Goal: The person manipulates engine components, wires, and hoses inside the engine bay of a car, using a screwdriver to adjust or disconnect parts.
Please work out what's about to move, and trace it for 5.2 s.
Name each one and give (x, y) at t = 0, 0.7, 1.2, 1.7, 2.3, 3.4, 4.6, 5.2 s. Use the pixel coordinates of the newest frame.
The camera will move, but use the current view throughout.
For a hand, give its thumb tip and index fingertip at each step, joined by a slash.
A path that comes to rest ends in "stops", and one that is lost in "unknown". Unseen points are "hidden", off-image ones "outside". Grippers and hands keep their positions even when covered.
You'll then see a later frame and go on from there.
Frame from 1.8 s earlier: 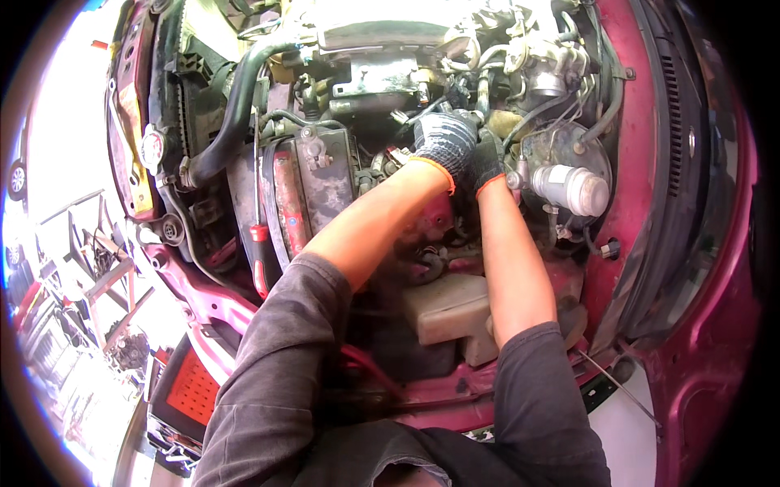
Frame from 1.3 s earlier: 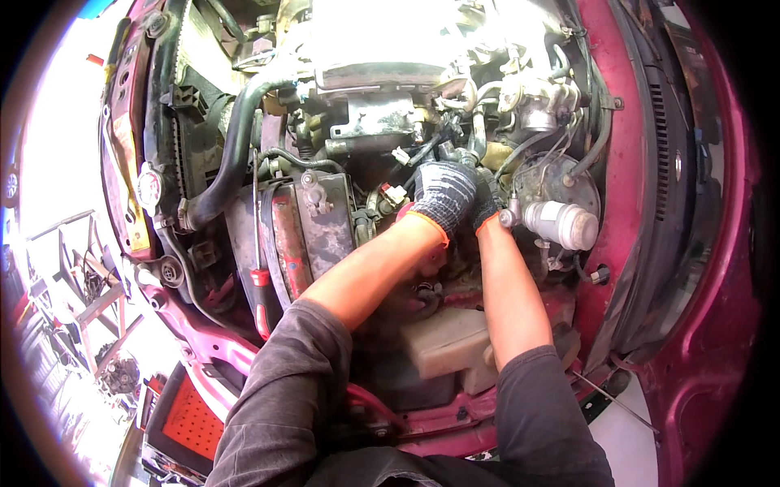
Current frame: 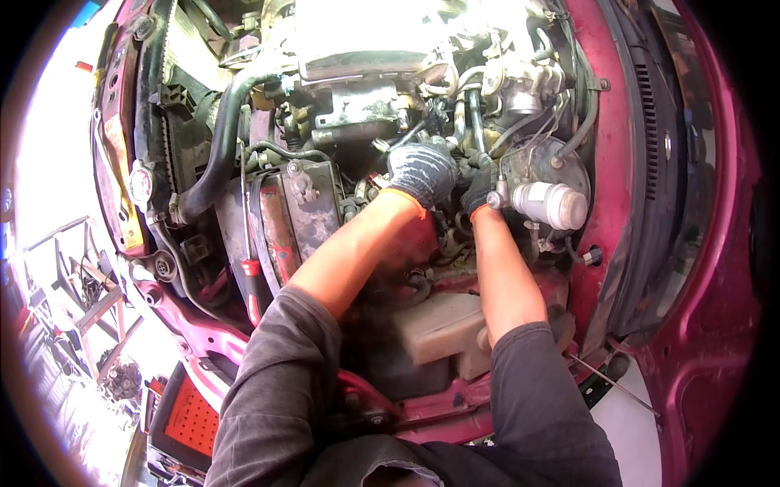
U-shaped black rubber hose: (475, 146) (452, 153) (446, 145) (440, 137) (441, 139) (441, 139) (434, 146) (455, 164)
left hand: (452, 166)/(440, 156) (426, 183)/(422, 178) (432, 187)/(429, 178) (434, 178)/(420, 162) (433, 181)/(426, 165) (427, 164)/(413, 164) (409, 156)/(407, 158) (414, 148)/(409, 148)
right hand: (472, 152)/(469, 154) (466, 134)/(457, 137) (462, 126)/(450, 134) (456, 120)/(446, 130) (461, 139)/(452, 134) (443, 147)/(438, 135) (447, 127)/(441, 132) (459, 149)/(458, 147)

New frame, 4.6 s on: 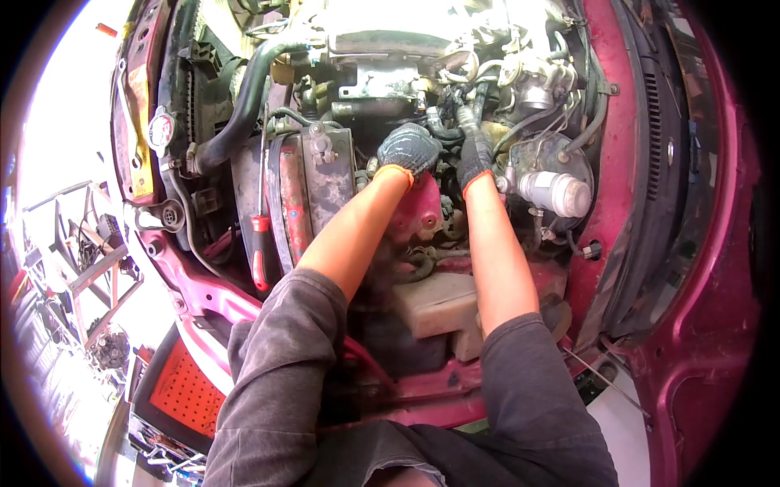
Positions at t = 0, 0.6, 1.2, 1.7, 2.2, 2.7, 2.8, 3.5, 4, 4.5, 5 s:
U-shaped black rubber hose: (451, 133) (471, 152) (465, 146) (451, 123) stops
black rubber hose with metal clamp: hidden hidden hidden (458, 149) (442, 140) (437, 139) (439, 139) (448, 141) (448, 140) (441, 142) (438, 138)
left hand: (424, 142)/(422, 145) (432, 132)/(427, 133) (442, 138)/(438, 133) (438, 133)/(433, 126) (430, 152)/(421, 147) (438, 142)/(420, 140) (437, 141)/(421, 139) (437, 134)/(422, 133) (433, 130)/(421, 133) (425, 134)/(420, 135) (420, 132)/(419, 136)
right hand: (465, 118)/(459, 122) (474, 140)/(473, 137) (473, 136)/(469, 127) (461, 136)/(450, 136) (454, 131)/(444, 132) (448, 133)/(440, 143) (447, 134)/(438, 143) (449, 137)/(447, 128) (446, 132)/(448, 122) (443, 128)/(446, 116) (438, 134)/(455, 118)

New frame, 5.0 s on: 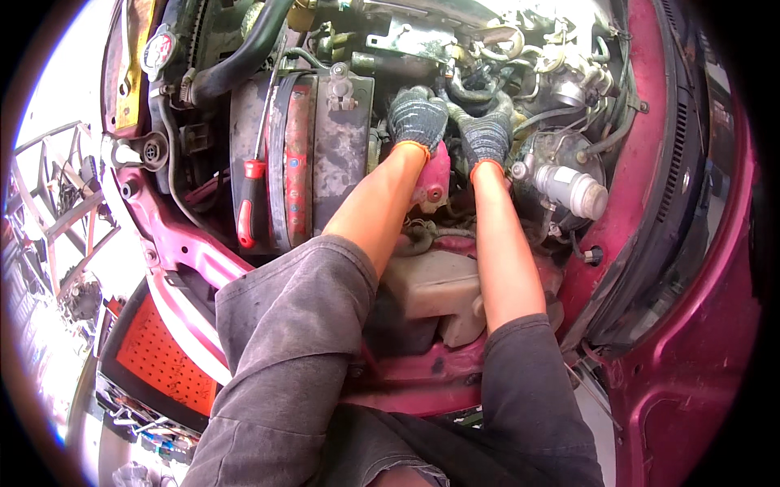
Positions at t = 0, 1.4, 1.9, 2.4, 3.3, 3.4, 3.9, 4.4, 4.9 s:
black rubber hose with metal clamp: (448, 108) (458, 94) (462, 114) (456, 110) (447, 95) (467, 91) (458, 96) hidden hidden
left hand: (430, 99)/(427, 103) (451, 104)/(443, 106) (458, 97)/(451, 118) (449, 92)/(435, 102) (461, 82)/(444, 87) (449, 79)/(431, 87) (439, 83)/(435, 90) (446, 81)/(432, 99) (435, 91)/(427, 96)
right hand: (450, 103)/(470, 91) (468, 85)/(490, 106) (465, 97)/(472, 89) (458, 100)/(471, 81) (464, 100)/(464, 99) (452, 100)/(455, 101) (463, 88)/(463, 79) (515, 90)/(512, 84) (529, 48)/(519, 42)

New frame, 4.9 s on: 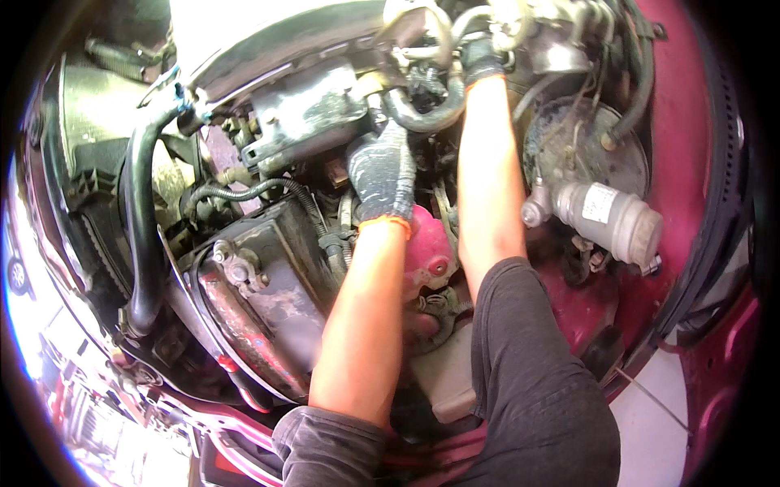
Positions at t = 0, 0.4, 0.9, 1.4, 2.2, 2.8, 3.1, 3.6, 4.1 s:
black rubber hose with metal clamp: hidden hidden (432, 119) (414, 122) (400, 119) (385, 117) (388, 118) (403, 119) (410, 121)
left hand: (395, 124)/(390, 131) (402, 107)/(407, 138) (409, 97)/(407, 124) (407, 139)/(404, 135) (404, 139)/(397, 137) (377, 145)/(377, 139) (383, 148)/(377, 141) (423, 137)/(390, 129) (412, 133)/(394, 127)
right hand: (480, 4)/(465, 3) (472, 57)/(459, 54) (444, 105)/(439, 106) (418, 120)/(452, 111) (454, 108)/(433, 109) (422, 105)/(408, 113) (419, 114)/(411, 126) (421, 115)/(425, 103) (426, 114)/(418, 103)

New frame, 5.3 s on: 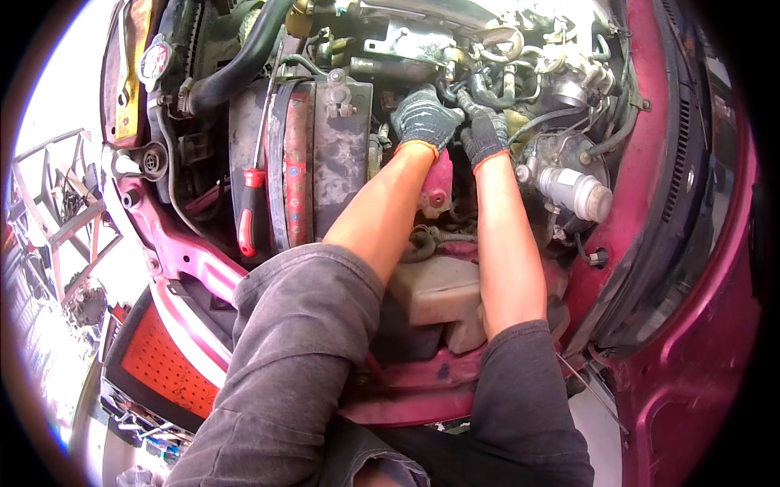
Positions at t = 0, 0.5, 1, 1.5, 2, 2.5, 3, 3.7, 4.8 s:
long screwdriver with red and black handle: (256, 162) (256, 162) (256, 162) (256, 162) (256, 162) (256, 162) (256, 162) (256, 162) (522, 98)
black rubber hose with metal clamp: (451, 96) (450, 95) (430, 84) (438, 85) (455, 102) (462, 108) (453, 104) (445, 99) (464, 98)
left hand: (459, 107)/(437, 96) (459, 106)/(431, 98) (443, 100)/(425, 96) (429, 83)/(407, 91) (438, 86)/(437, 92) (450, 75)/(449, 88) (444, 72)/(448, 85) (444, 79)/(437, 94) (443, 82)/(443, 89)
right hand: (467, 95)/(475, 85) (460, 98)/(461, 87) (446, 76)/(456, 60) (448, 86)/(456, 83) (459, 88)/(457, 88) (466, 91)/(465, 91) (458, 96)/(450, 97) (304, 172)/(308, 162) (545, 102)/(561, 90)

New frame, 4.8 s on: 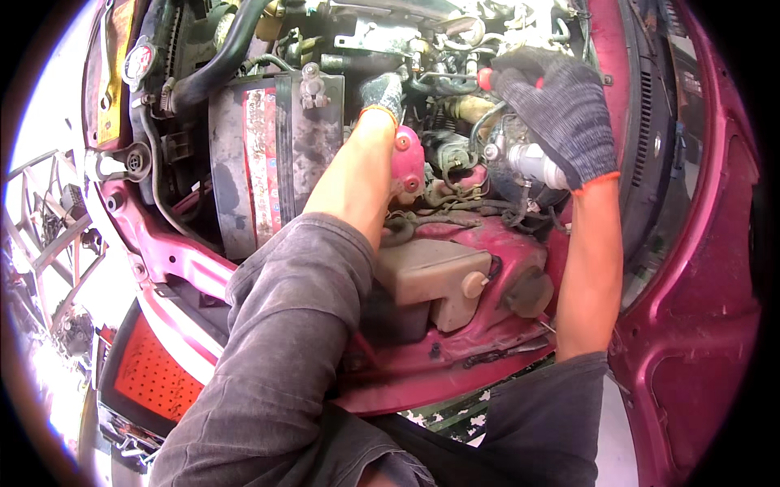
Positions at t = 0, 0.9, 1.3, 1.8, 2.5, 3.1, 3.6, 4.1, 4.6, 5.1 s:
long screwdriver with red and black handle: (475, 78) (461, 60) (427, 73) hidden hidden (452, 53) (433, 62) (471, 52) (465, 55) (462, 62)
black rubber hose with metal clamp: (422, 88) (422, 85) (413, 81) (416, 80) (417, 81) (431, 83) (435, 83) (439, 84) (422, 79) (420, 80)
left hand: (400, 74)/(401, 81) (395, 99)/(393, 86) (389, 95)/(379, 86) (380, 92)/(371, 77) (385, 84)/(381, 76) (390, 66)/(392, 75) (391, 67)/(390, 72) (395, 65)/(399, 74) (389, 69)/(386, 77) (379, 79)/(381, 76)
right hand: (496, 78)/(512, 66) (483, 63)/(496, 46) (476, 58)/(490, 40) (482, 60)/(496, 41) (467, 51)/(483, 27) (462, 43)/(480, 17) (456, 40)/(475, 11) (484, 35)/(486, 15) (490, 49)/(493, 34) (482, 54)/(491, 21)

